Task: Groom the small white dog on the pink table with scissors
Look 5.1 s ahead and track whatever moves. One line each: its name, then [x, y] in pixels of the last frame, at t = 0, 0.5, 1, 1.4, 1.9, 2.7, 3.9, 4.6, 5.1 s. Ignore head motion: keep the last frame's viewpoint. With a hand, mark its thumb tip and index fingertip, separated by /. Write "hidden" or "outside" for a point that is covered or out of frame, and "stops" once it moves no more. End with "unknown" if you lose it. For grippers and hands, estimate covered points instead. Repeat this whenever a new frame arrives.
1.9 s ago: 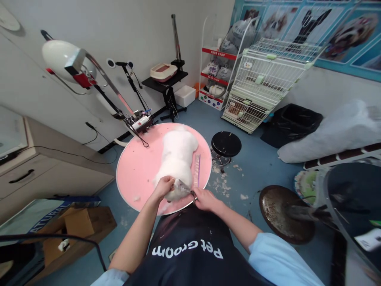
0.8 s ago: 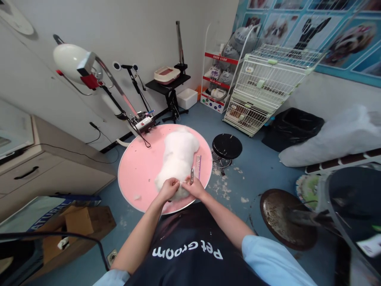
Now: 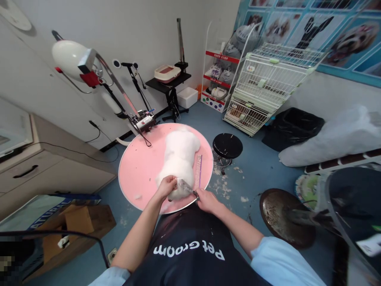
metal grooming scissors: [193, 192] [192, 190] [192, 190] [189, 191] [187, 188] [195, 194] [194, 194] [200, 191] [202, 191]
left hand: [178, 181]/[177, 184] [178, 181]/[176, 183] [176, 180]/[174, 182] [172, 180]/[171, 182] [178, 187]/[179, 191] [181, 185]/[177, 187] [185, 186]/[180, 189] stops
right hand: [200, 201]/[194, 194] [197, 200]/[194, 195] [196, 199]/[193, 194] [195, 201]/[190, 196] [185, 192]/[185, 190] [196, 205]/[194, 200] [199, 205]/[195, 199] [208, 200]/[201, 195] [211, 198]/[205, 195]

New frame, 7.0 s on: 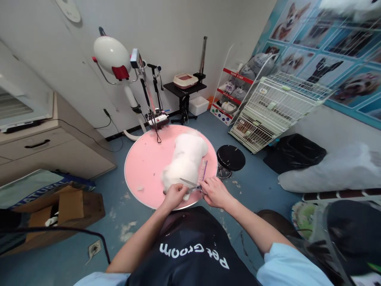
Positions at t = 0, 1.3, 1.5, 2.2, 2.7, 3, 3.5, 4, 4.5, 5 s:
metal grooming scissors: [195, 187] [203, 187] [204, 186] [205, 192] [206, 191] [210, 191] [195, 194] [194, 191] [192, 199] [181, 186]
small white dog: [186, 163] [186, 162] [186, 161] [187, 161] [189, 159] [189, 162] [187, 162] [185, 158] [182, 154] [181, 156]
left hand: [188, 187]/[184, 196] [184, 192]/[182, 186] [186, 190]/[185, 186] [190, 188]/[187, 187] [191, 182]/[190, 185] [194, 188]/[193, 189] [174, 189]/[176, 190] [170, 168]/[171, 170] [177, 170]/[175, 171] [173, 178]/[175, 178]
right hand: [206, 195]/[201, 186] [201, 182]/[206, 186] [204, 182]/[205, 187] [213, 190]/[209, 183] [208, 196]/[205, 191] [206, 191]/[203, 195] [190, 188]/[192, 190] [192, 182]/[191, 185] [185, 187]/[185, 187] [178, 184]/[175, 187]

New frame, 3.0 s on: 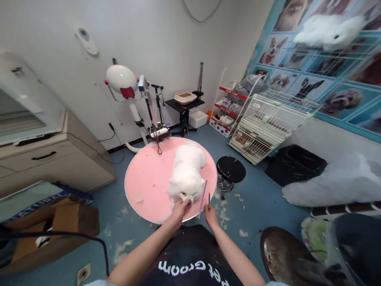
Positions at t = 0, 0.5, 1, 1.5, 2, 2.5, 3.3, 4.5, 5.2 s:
metal grooming scissors: [209, 203] [194, 205] [193, 202] [190, 210] [179, 197] [188, 195] [174, 203] [163, 209] [166, 211]
small white dog: [187, 172] [186, 173] [184, 169] [181, 165] stops
left hand: [192, 199]/[191, 200] [172, 200]/[174, 201] [169, 179]/[170, 180] [175, 180]/[173, 182] [171, 188]/[173, 189] [173, 197]/[179, 195] [171, 195]/[167, 190] [178, 193]/[174, 195] [179, 193]/[175, 195]
right hand: [205, 203]/[202, 207] [189, 200]/[190, 201] [190, 193]/[189, 196] [183, 197]/[183, 197] [177, 195]/[174, 197] [182, 194]/[179, 197] [171, 201]/[170, 201] [153, 211]/[157, 213] [157, 209]/[161, 209]

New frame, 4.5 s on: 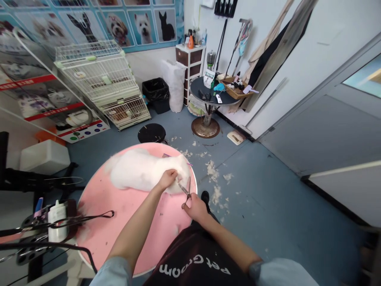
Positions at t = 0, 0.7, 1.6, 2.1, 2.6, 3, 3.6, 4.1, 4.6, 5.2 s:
metal grooming scissors: [186, 192] [189, 188] [187, 183] [190, 184] [192, 184] [192, 184] [195, 185] [200, 178] [200, 177] [183, 191]
left hand: [177, 174]/[178, 179] [178, 172]/[179, 177] [178, 172]/[176, 178] [179, 173]/[176, 178] [178, 173]/[177, 178] [177, 172]/[177, 177] [176, 174]/[175, 179] [180, 175]/[182, 176] [184, 178]/[189, 181] [185, 173]/[184, 175]
right hand: [188, 202]/[190, 198] [187, 198]/[187, 194] [192, 195]/[191, 190] unknown

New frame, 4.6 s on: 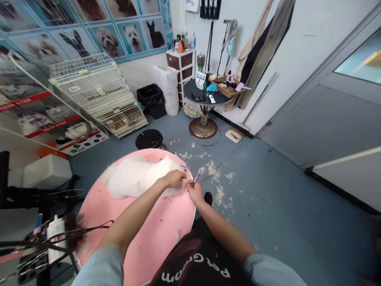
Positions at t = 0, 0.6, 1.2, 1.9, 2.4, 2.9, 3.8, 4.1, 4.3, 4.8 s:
metal grooming scissors: [196, 179] [181, 195] [183, 192] [187, 193] [187, 194] [188, 193] [188, 194] [187, 193] [186, 193] [187, 190]
left hand: [180, 182]/[184, 184] [179, 177]/[179, 178] [180, 177]/[179, 178] [179, 178]/[179, 180] [179, 179]/[178, 182] [178, 179]/[177, 182] [177, 181]/[177, 185] [177, 180]/[177, 184] [177, 179]/[177, 184] [175, 177]/[176, 181]
right hand: [187, 183]/[188, 186] [175, 208]/[178, 200] [179, 205]/[180, 197] [185, 207]/[183, 198] [189, 208]/[185, 200] [190, 209]/[186, 200] [191, 209]/[186, 201] [189, 209]/[185, 201] [186, 208]/[183, 200] [187, 205]/[185, 197]

